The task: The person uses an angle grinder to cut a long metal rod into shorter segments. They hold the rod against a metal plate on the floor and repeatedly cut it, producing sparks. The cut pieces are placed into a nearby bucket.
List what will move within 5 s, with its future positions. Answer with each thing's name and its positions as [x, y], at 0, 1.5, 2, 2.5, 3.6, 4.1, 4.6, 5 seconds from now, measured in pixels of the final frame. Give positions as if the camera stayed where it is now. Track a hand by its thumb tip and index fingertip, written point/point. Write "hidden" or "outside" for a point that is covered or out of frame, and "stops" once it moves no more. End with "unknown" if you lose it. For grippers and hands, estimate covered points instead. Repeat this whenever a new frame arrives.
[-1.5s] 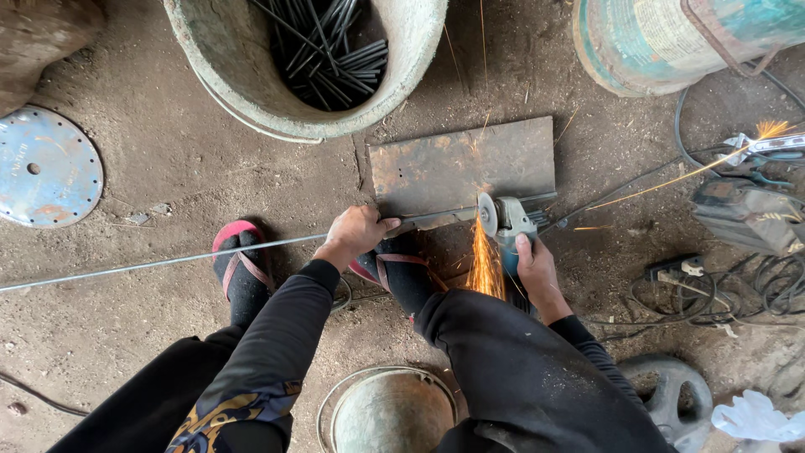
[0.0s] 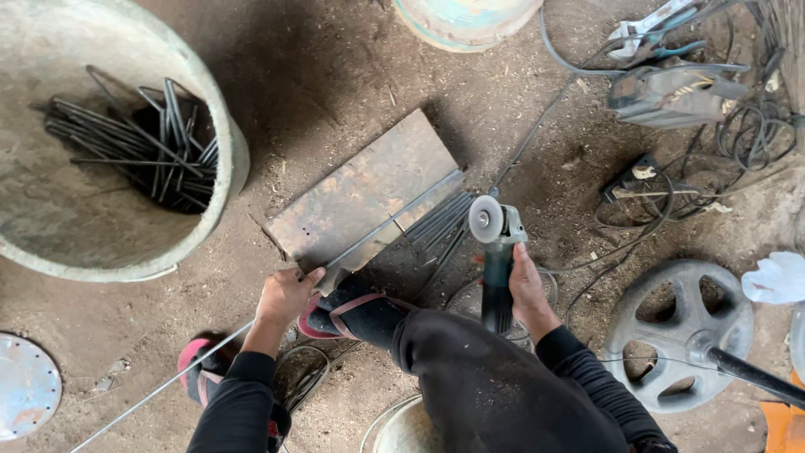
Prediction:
angle grinder: [498, 258] [477, 264] [448, 253] [447, 243] [441, 234] [441, 233] [441, 236] [455, 227]
long thin metal rod: [270, 311] [275, 310] [240, 334] [240, 332] [232, 336] [232, 335] [233, 334] [201, 355]
left hand: [324, 269]/[298, 274] [325, 273]/[303, 289] [328, 269]/[312, 292] [333, 267]/[312, 285] stops
right hand: [524, 242]/[492, 242] [491, 249]/[474, 258] [449, 242]/[447, 237] [444, 233]/[448, 227] [438, 219]/[439, 220] [436, 219]/[440, 217] [438, 221]/[440, 217] [477, 205]/[444, 217]

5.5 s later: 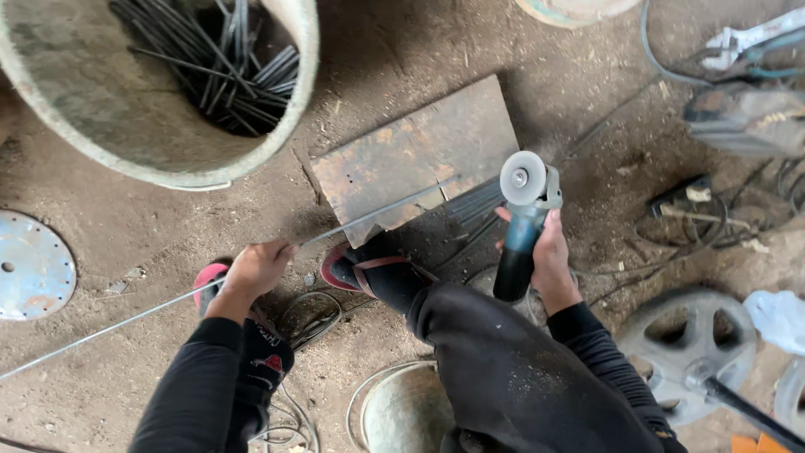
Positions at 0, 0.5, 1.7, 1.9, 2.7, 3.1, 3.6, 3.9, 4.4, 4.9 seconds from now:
angle grinder: [523, 220] [534, 243] [521, 247] [521, 247] [486, 225] [486, 219] [489, 212] [486, 205] stops
long thin metal rod: [233, 276] [296, 250] [309, 239] [308, 238] [262, 259] [262, 258] [260, 259] [259, 260] stops
left hand: [296, 245]/[295, 251] [352, 220]/[327, 223] [352, 220]/[323, 230] [352, 220]/[322, 228] [362, 215]/[331, 214] [365, 214]/[335, 210] stops
right hand: [558, 206]/[518, 195] [569, 231]/[531, 220] [550, 237]/[513, 231] [549, 236]/[512, 232] [491, 214]/[489, 209] [491, 208]/[490, 208] [492, 200]/[491, 200] [492, 193]/[486, 193] [488, 187]/[485, 185] [486, 188]/[485, 186]

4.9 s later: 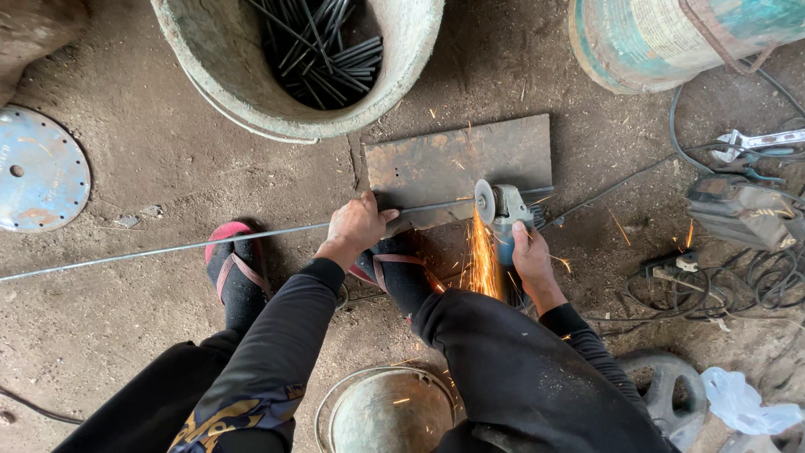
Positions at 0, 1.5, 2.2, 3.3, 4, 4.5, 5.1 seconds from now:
angle grinder: [509, 232] [542, 224] [550, 243] [563, 255] [557, 261] [557, 260] [544, 259]
long thin metal rod: [277, 232] [260, 240] [269, 239] [293, 229] [309, 229] [308, 230] [281, 234]
left hand: [397, 211]/[366, 201] [299, 226]/[290, 229] [351, 226]/[341, 238] [373, 214]/[354, 226] stops
right hand: [516, 217]/[511, 217] [576, 207]/[541, 198] [586, 237]/[547, 222] [600, 251]/[563, 235] [595, 255]/[559, 239] [595, 255]/[560, 240] [575, 254]/[542, 246]

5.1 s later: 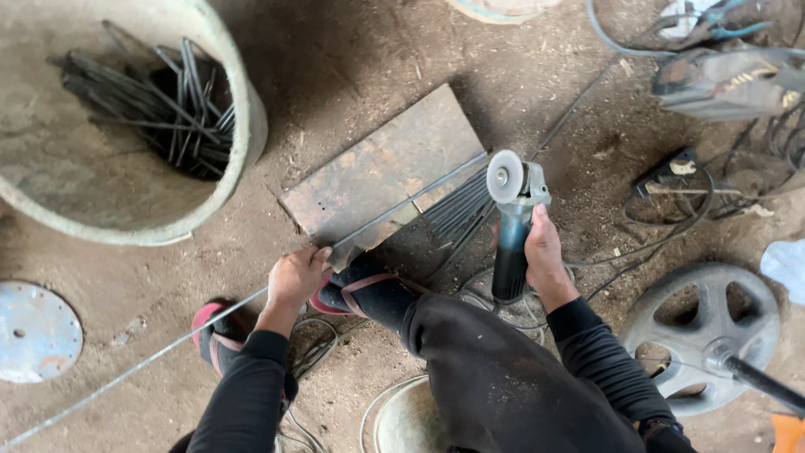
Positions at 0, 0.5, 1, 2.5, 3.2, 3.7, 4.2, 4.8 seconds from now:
angle grinder: [513, 221] [466, 232] [465, 225] [460, 212] [461, 213] [471, 214] [499, 214] [519, 244]
long thin metal rod: [247, 299] [248, 297] [246, 297] [240, 298] [243, 295] [221, 307] [224, 312] [272, 278]
left hand: [329, 249]/[319, 261] [332, 244]/[326, 258] [332, 242]/[326, 253] [332, 239]/[327, 253] [332, 239]/[326, 251] [329, 245]/[321, 256] [269, 278]/[268, 283] [318, 245]/[315, 253]
right hand: [540, 205]/[507, 208] [470, 223]/[470, 218] [467, 215]/[470, 214] [459, 200]/[462, 198] [461, 201]/[462, 198] [489, 192]/[461, 209] [531, 189]/[494, 184] [549, 228]/[516, 224]

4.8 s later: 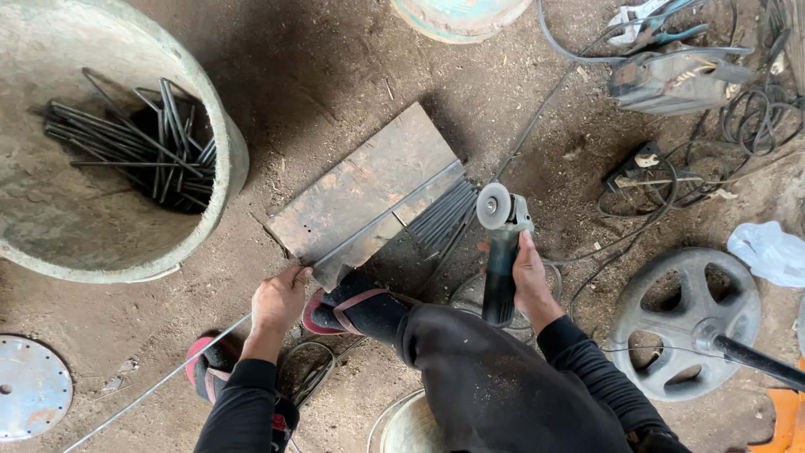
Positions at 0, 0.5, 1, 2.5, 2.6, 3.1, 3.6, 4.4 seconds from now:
angle grinder: [502, 248] [480, 242] [449, 234] [443, 221] [444, 222] [444, 223] [443, 223] [447, 184]
long thin metal rod: [263, 305] [240, 322] [234, 322] [223, 328] [223, 328] [222, 328] [225, 327] [154, 365]
left hand: [307, 268]/[304, 276] [310, 268]/[305, 269] [313, 264]/[310, 265] [312, 262]/[311, 266] [312, 262]/[311, 266] [311, 261]/[310, 267] [312, 262]/[311, 268] outside
right hand: [528, 230]/[497, 230] [494, 223]/[475, 231] [447, 223]/[446, 224] [437, 206]/[442, 205] [439, 207]/[442, 208] [438, 207]/[442, 206] [439, 211]/[445, 206] [472, 156]/[435, 160]

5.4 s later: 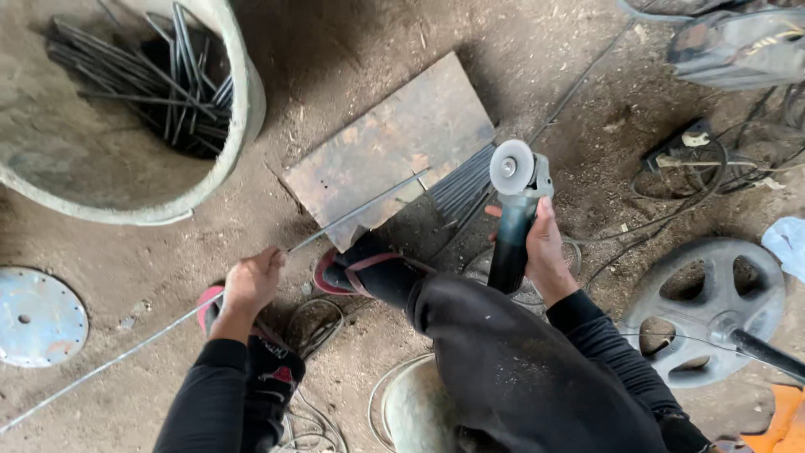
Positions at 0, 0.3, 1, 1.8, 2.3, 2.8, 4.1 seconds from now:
angle grinder: [516, 211] [519, 213] [511, 213] [517, 227] [511, 226] [492, 224] [468, 201]
long thin metal rod: [219, 296] [258, 266] [238, 285] [249, 280] [273, 271] [251, 284] [241, 283]
left hand: [283, 249]/[283, 245] [322, 221]/[315, 227] [322, 232]/[313, 244] [329, 230]/[318, 235] [327, 232]/[319, 240] [330, 233]/[322, 230] [336, 227]/[332, 229]
right hand: [550, 194]/[510, 189] [552, 196]/[512, 191] [543, 200]/[505, 195] [547, 211]/[511, 209] [540, 208]/[506, 205] [510, 208]/[485, 214] [468, 186]/[469, 185]

